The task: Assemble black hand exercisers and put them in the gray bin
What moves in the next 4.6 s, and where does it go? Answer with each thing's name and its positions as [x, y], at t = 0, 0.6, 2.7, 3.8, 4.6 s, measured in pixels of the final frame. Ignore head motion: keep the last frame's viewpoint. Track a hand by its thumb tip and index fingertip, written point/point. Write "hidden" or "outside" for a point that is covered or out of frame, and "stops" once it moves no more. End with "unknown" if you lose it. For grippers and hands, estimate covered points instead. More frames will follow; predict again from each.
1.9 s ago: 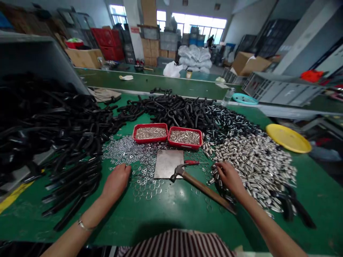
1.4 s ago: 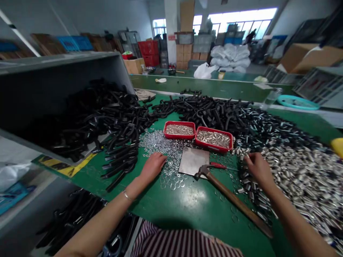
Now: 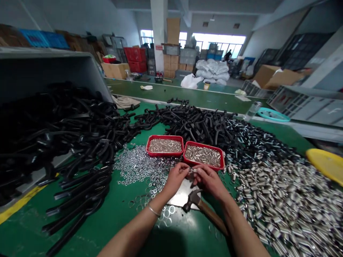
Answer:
black exerciser main handle: hidden hidden [103, 158] [183, 181] [171, 165]
silver coil spring: [193, 171] [195, 174] [196, 170] [198, 170] [177, 161]
left hand: [189, 168]/[189, 167] [193, 174]/[192, 173] [105, 159]/[107, 158] [188, 174]/[186, 165] [171, 151]/[174, 153]
right hand: [197, 170]/[193, 169] [196, 170]/[196, 173] [196, 171]/[196, 167] [199, 170]/[198, 167] [177, 173]/[174, 172]

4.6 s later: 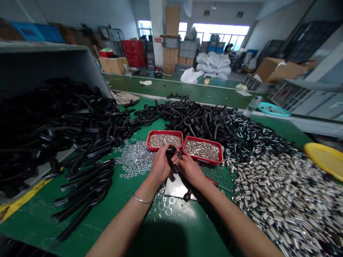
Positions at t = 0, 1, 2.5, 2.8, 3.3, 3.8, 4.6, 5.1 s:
black exerciser main handle: [171, 158] [183, 173] [182, 181] [184, 184] [187, 183] [184, 178] [186, 181] [188, 184]
silver coil spring: [177, 155] [181, 160] [184, 159] [187, 159] [188, 163] [186, 159] [186, 162] [187, 165]
left hand: [171, 145]/[174, 147] [186, 159]/[187, 160] [191, 161]/[193, 162] [193, 162]/[194, 163] [193, 164]/[193, 166] [189, 163]/[190, 165] [190, 166]/[192, 168] [191, 169]/[191, 171]
right hand: [177, 166]/[174, 166] [187, 170]/[188, 169] [201, 178]/[198, 175] [200, 181]/[197, 176] [194, 175]/[193, 182] [191, 177]/[191, 183] [192, 176]/[190, 184] [193, 182]/[192, 184]

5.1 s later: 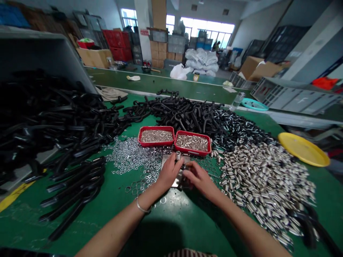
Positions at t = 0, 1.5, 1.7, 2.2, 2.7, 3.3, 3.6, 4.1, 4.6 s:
wooden-handled claw hammer: [191, 187] [203, 191] [203, 192] [227, 205] [229, 189] [214, 188] [214, 193] [214, 187] [204, 173]
silver coil spring: [178, 156] [185, 165] [185, 168] stops
left hand: [182, 159]/[182, 162] [186, 168]/[183, 167] [191, 152]/[189, 152] [184, 140]/[184, 141] [182, 138]/[183, 137] [176, 156]/[179, 156] [180, 158]/[177, 161] [184, 165]/[180, 162] [182, 177]/[179, 156]
right hand: [184, 170]/[184, 172] [203, 192]/[205, 190] [203, 192]/[204, 191] [232, 209]/[232, 209] [228, 192]/[228, 191] [212, 176]/[211, 176] [212, 179]/[211, 180] [211, 180]/[210, 177] [206, 176]/[199, 166]

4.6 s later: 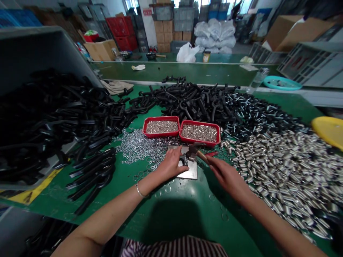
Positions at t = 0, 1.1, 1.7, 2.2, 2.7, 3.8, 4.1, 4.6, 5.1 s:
wooden-handled claw hammer: [211, 164] [231, 197] stops
black exerciser main handle: [182, 160] [186, 166] [184, 169] [194, 175] [206, 172] [194, 164] [197, 165] [196, 165] [194, 170]
black exerciser lever handle: hidden [140, 109] [141, 118] [160, 140] [188, 157] [181, 164] [181, 162] [181, 162] [186, 167]
silver coil spring: [191, 159] [191, 153] [190, 152] hidden hidden [194, 147] [194, 146] [195, 147] [193, 152]
left hand: [187, 167]/[184, 145] [144, 110]/[139, 100] [144, 122]/[146, 120] [155, 144]/[155, 141] [185, 166]/[191, 150] [187, 143]/[191, 153] [184, 141]/[190, 148] [185, 140]/[193, 147] [188, 146]/[191, 153]
right hand: [212, 167]/[206, 156] [187, 153]/[188, 158] [186, 155]/[188, 159] [196, 158]/[199, 163] [207, 157]/[204, 162] [192, 143]/[195, 147] [194, 144]/[198, 149] [195, 145]/[198, 148] [193, 148]/[194, 153]

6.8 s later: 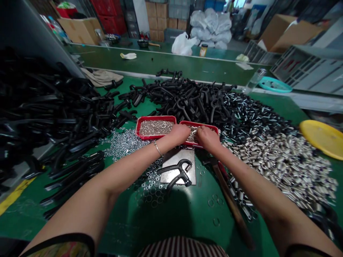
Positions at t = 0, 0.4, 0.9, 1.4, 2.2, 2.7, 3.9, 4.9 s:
wooden-handled claw hammer: [228, 198] [228, 198] [228, 198] [228, 198] [230, 201] [228, 194] [229, 208] [229, 208]
red-handled screwdriver: [223, 171] [223, 171] [223, 171] [223, 171] hidden hidden [219, 163] [193, 153]
black exerciser main handle: [177, 178] [177, 178] [177, 178] [177, 176] [184, 176] [183, 177] [191, 174] [188, 176]
black exerciser lever handle: [169, 168] [169, 168] [169, 168] [174, 168] [181, 165] [181, 164] [179, 176] [177, 174]
silver coil spring: [188, 168] [188, 168] [188, 168] [189, 168] [188, 166] [188, 169] [183, 159] [181, 158]
right hand: [197, 135]/[198, 134] [198, 133]/[198, 134] [199, 145]/[197, 144] [194, 161]/[195, 165] [220, 182]/[223, 179] [218, 184]/[212, 177] [219, 165]/[225, 166] [185, 156]/[187, 156]

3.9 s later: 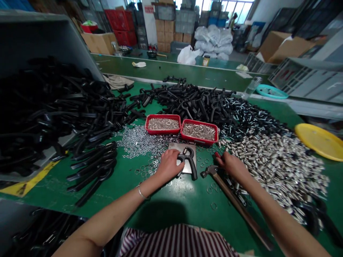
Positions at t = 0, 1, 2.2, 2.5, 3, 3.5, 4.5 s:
red-handled screwdriver: [218, 156] [194, 144] [209, 160] stops
left hand: [183, 163]/[181, 154] [184, 163]/[180, 153] [158, 122]/[158, 123] [158, 122]/[160, 123] [184, 152]/[182, 154] [182, 157]/[184, 155] [158, 123]/[159, 123]
right hand: [218, 157]/[222, 159] [188, 146]/[189, 147] [181, 128]/[181, 130] [171, 124]/[172, 124] [171, 122]/[171, 122] [185, 132]/[184, 132] [183, 155]/[183, 157]

